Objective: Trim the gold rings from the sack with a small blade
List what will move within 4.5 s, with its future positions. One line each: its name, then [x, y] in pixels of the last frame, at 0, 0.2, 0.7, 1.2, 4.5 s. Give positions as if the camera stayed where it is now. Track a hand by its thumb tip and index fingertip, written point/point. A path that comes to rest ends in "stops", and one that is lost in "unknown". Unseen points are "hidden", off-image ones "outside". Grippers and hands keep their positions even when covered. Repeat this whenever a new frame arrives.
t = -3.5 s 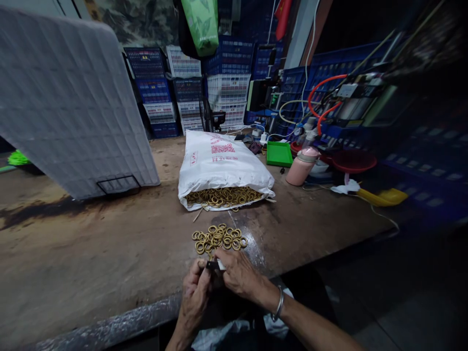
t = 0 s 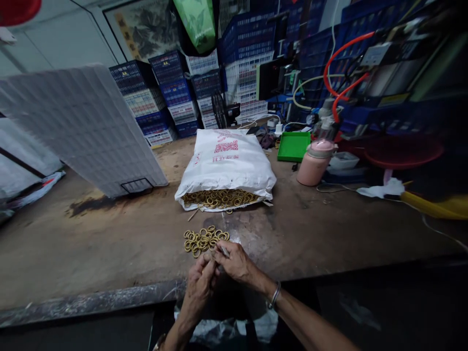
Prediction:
small blade with white handle: [222, 250] [227, 250] [233, 258] [234, 258] [231, 235]
gold ring: [212, 253] [218, 254] [228, 252] [229, 252] hidden
left hand: [216, 258]/[216, 269] [222, 256]/[221, 270] [234, 256]/[230, 263] [235, 256]/[230, 261] [156, 287]/[163, 281]
right hand: [213, 253]/[219, 260] [218, 251]/[223, 259] [240, 265]/[232, 261] [239, 263]/[233, 258] [233, 240]/[229, 235]

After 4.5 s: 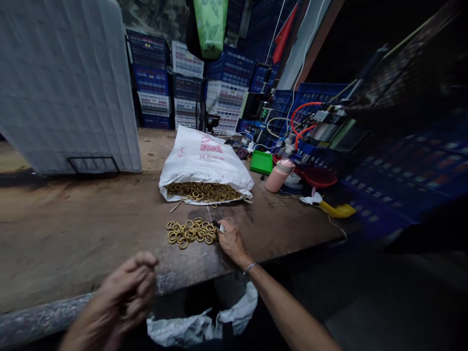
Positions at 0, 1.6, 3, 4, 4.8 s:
small blade with white handle: [219, 226] [210, 249] [212, 239] [214, 246] [205, 258]
gold ring: hidden [197, 255] [207, 286] hidden hidden
gold ring: hidden hidden hidden [204, 256] [187, 271]
left hand: [152, 276]/[155, 270] [200, 255]/[196, 259] [205, 284]/[202, 298] [197, 293]/[194, 287] [189, 272]/[188, 276]
right hand: [220, 231]/[217, 227] [202, 251]/[200, 260] [218, 245]/[211, 240] [208, 248]/[204, 249] [192, 268]/[192, 270]

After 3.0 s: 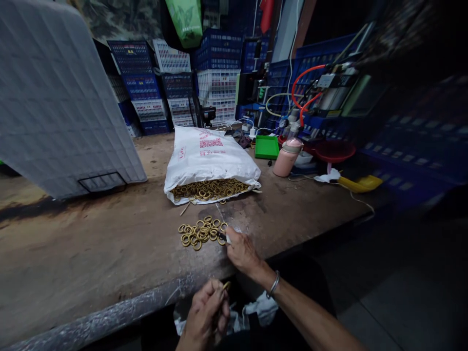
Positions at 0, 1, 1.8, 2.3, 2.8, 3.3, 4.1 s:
small blade with white handle: [224, 237] [228, 245] [219, 259] [217, 259] [210, 275] [226, 247] [230, 245]
gold ring: hidden [219, 256] [204, 273] [205, 275] [202, 274] [204, 283] hidden
left hand: [222, 286]/[222, 299] [217, 294]/[214, 287] [205, 274]/[206, 278] [203, 277]/[205, 282] [200, 276]/[202, 283] [203, 287]/[208, 294] [208, 266]/[208, 264]
right hand: [232, 243]/[224, 239] [222, 247]/[217, 249] [207, 270]/[208, 272] [211, 263]/[209, 273] [220, 283]/[209, 278] [236, 253]/[226, 247] [233, 250]/[227, 244]

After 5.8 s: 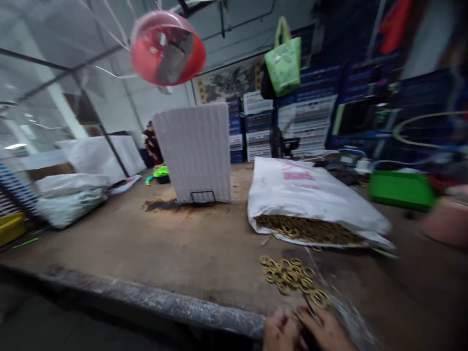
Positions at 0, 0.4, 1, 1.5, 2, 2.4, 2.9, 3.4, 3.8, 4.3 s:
small blade with white handle: [311, 308] [313, 330] [309, 330] [308, 327] [316, 297] [319, 301] [316, 311] [315, 320] [305, 330] [300, 332]
gold ring: [295, 317] [301, 321] [302, 321] [306, 328] outside [297, 347] hidden hidden hidden hidden
gold ring: hidden hidden hidden hidden hidden [315, 307] [304, 329] [302, 323] [300, 316] [297, 318]
left hand: [298, 311]/[300, 332] [305, 320]/[301, 334] [305, 322]/[301, 333] [312, 336]/outside [307, 332]/[308, 334] [302, 322]/[299, 323] [303, 332]/[306, 330] [304, 325]/[306, 345] [300, 321]/[299, 330] [299, 324]/[299, 331]
right hand: [295, 306]/[295, 316] [324, 346]/[305, 331] outside/[302, 328] [326, 348]/[310, 336] [328, 308]/[320, 297] [322, 310]/[315, 306] [305, 323]/[305, 329] [303, 310]/[312, 333] [316, 343]/[302, 330] [317, 343]/[302, 328]

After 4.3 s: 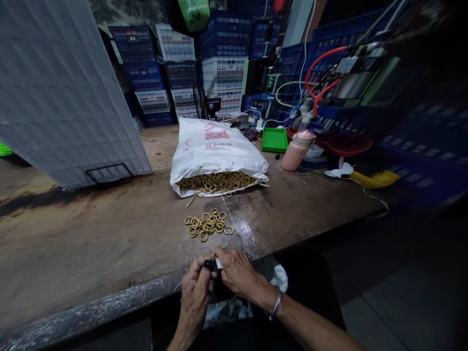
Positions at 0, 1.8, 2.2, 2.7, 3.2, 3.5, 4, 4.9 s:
small blade with white handle: [214, 264] hidden hidden hidden [202, 252] [203, 259] [220, 265] [230, 249]
gold ring: hidden hidden hidden hidden hidden [189, 273] [211, 263] [221, 270]

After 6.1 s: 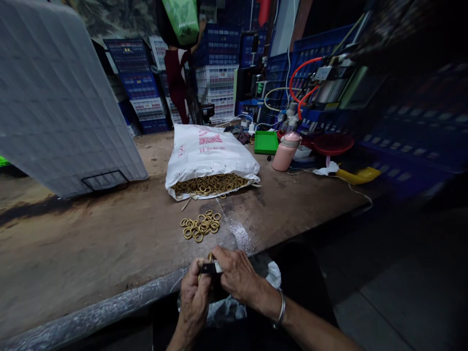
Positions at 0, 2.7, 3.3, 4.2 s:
small blade with white handle: [212, 267] [215, 239] [217, 242] [216, 244]
left hand: [208, 269]/[211, 273] [207, 249]/[209, 257] [204, 255]/[204, 260] [203, 256]/[204, 260]
right hand: [225, 268]/[213, 263] [208, 242]/[207, 249] [206, 241]/[207, 251] [210, 246]/[208, 253]

